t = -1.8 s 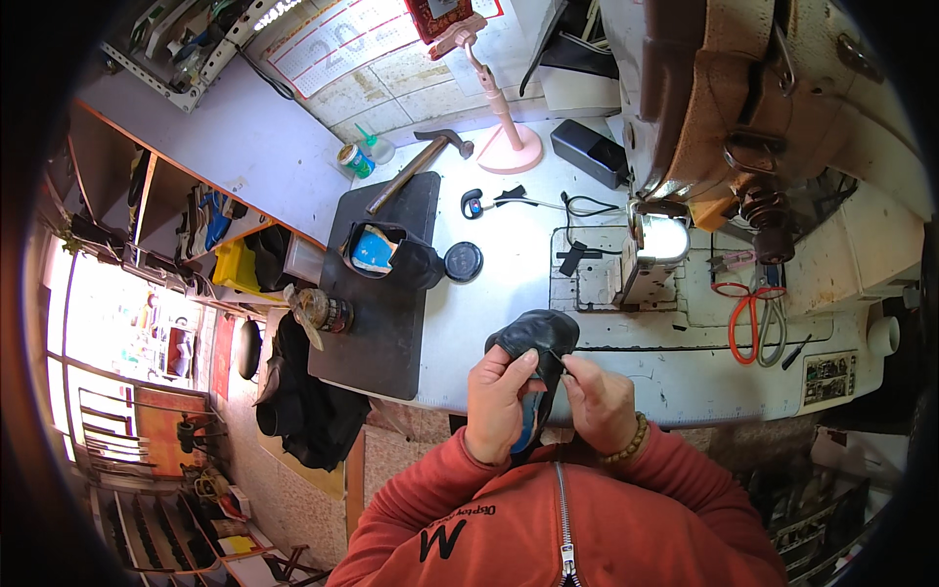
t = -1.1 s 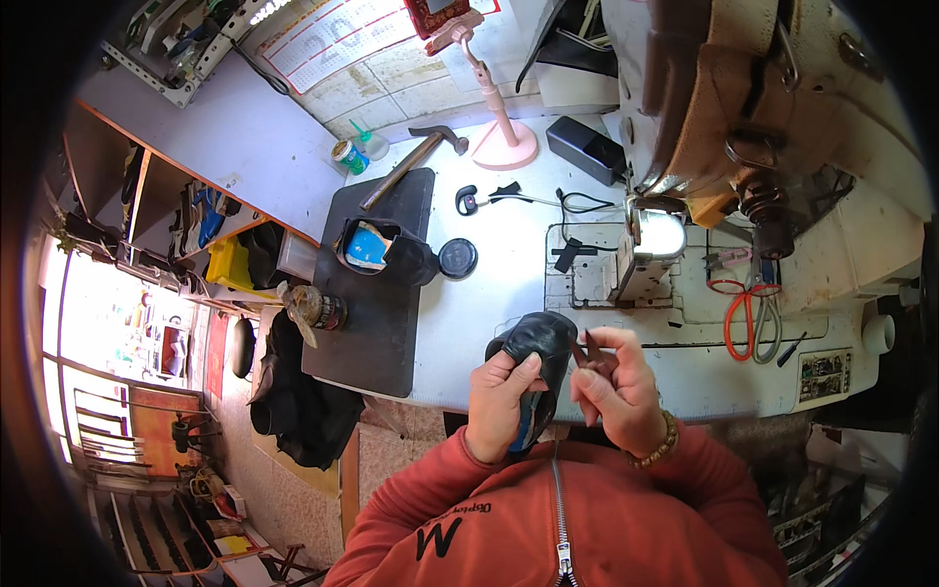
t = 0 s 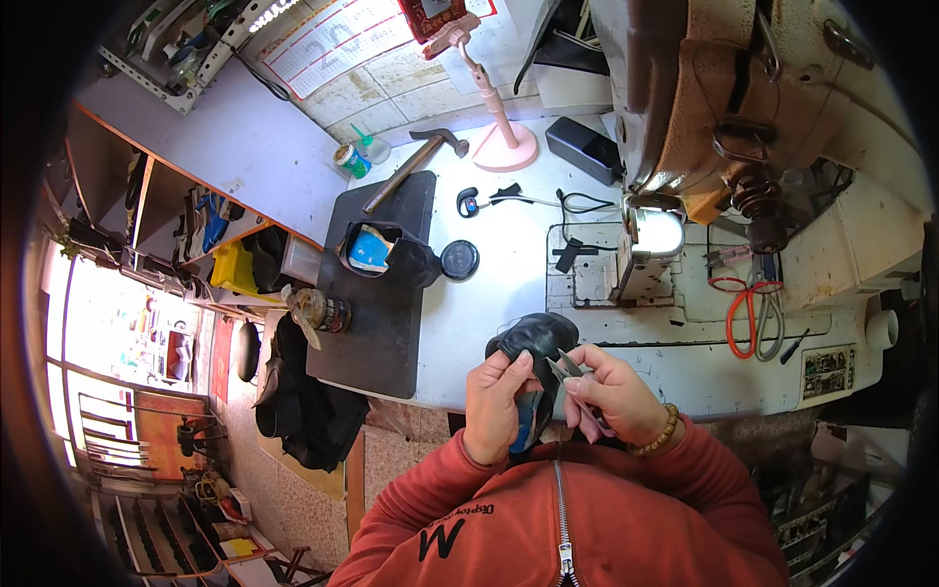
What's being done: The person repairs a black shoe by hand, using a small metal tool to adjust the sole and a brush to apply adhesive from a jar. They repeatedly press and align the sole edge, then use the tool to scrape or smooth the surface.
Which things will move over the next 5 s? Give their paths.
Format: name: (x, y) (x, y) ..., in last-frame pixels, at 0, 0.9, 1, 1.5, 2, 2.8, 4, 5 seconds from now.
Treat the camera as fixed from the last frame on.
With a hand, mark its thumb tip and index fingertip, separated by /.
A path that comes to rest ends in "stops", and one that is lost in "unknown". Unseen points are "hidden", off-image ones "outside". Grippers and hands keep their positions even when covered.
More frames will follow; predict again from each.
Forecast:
small thread snips with pink handle: (578, 387) (563, 372) (572, 361) (575, 388) (574, 392) (569, 385) (570, 395) (577, 391)
left hand: (523, 353)/(539, 347) (520, 351)/(534, 353) (530, 356)/(542, 360) (528, 358)/(546, 351) (527, 358)/(544, 353) (528, 360)/(544, 355) (526, 360)/(539, 374) (522, 360)/(541, 357)
right hand: (567, 382)/(560, 375) (556, 376)/(558, 357) (571, 360)/(572, 341) (568, 388)/(563, 377) (568, 391)/(560, 377) (566, 393)/(563, 373) (566, 397)/(559, 384) (573, 395)/(568, 379)

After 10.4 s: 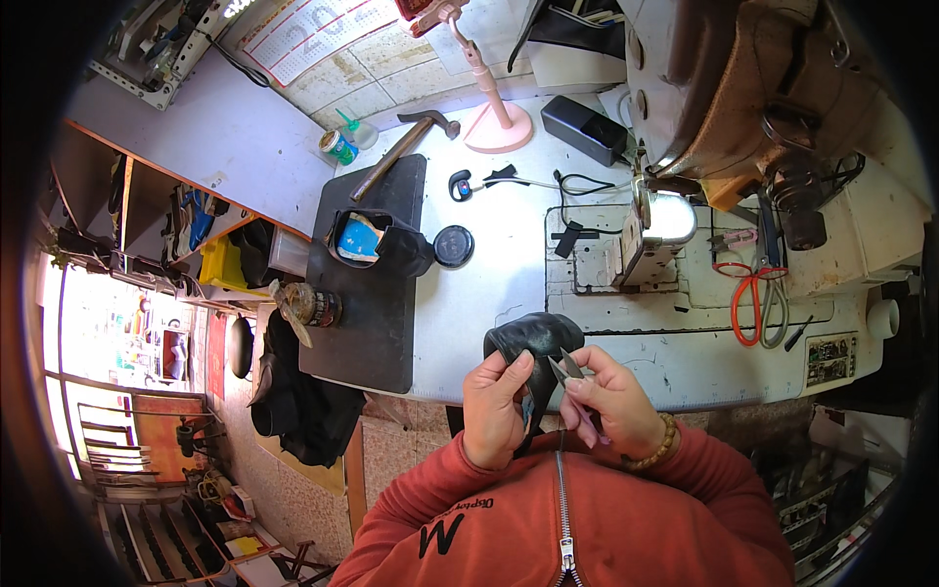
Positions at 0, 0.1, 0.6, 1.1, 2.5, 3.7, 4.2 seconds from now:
right hand: (569, 378)/(561, 375) (570, 377)/(562, 375) (562, 380)/(558, 368) (568, 380)/(561, 372) (570, 376)/(558, 370) (586, 371)/(581, 355) (566, 387)/(557, 377)

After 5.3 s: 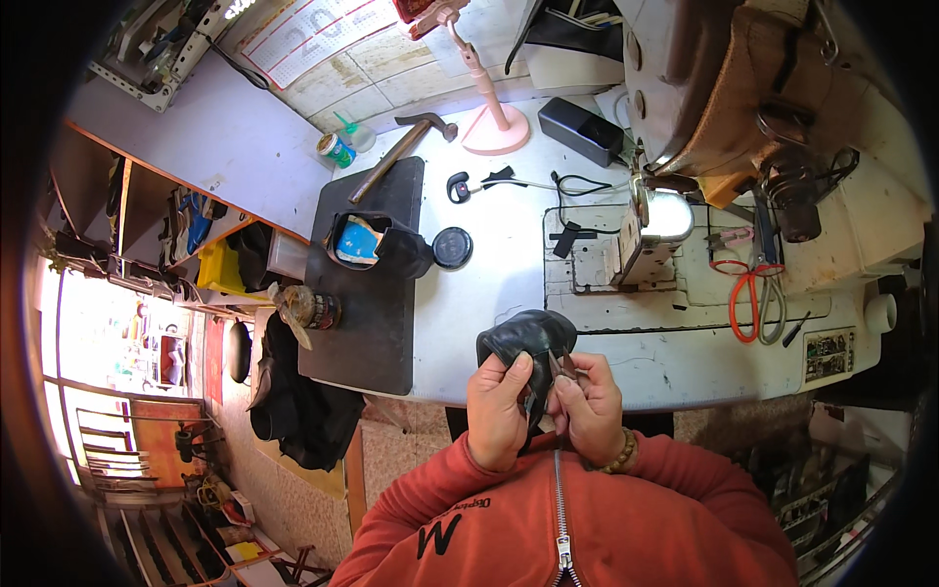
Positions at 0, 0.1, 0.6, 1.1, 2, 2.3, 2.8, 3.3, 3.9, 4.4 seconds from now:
black shoe with blue insole: (534, 351) (534, 350) (530, 348) (530, 349) (529, 350) (536, 357) (543, 325) (535, 331) (532, 336) (544, 318)
small thread snips with pink handle: (563, 376) (565, 377) (566, 373) (565, 372) (569, 383) (592, 371) (639, 359) (605, 398) (604, 389) (624, 360)
right hand: (560, 382)/(558, 367) (557, 380)/(560, 364) (556, 380)/(559, 356) (564, 378)/(560, 358) (568, 386)/(560, 373) (587, 365)/(577, 344) (628, 357)/(617, 340) (606, 396)/(593, 391) (602, 387)/(599, 398) (618, 352)/(618, 364)

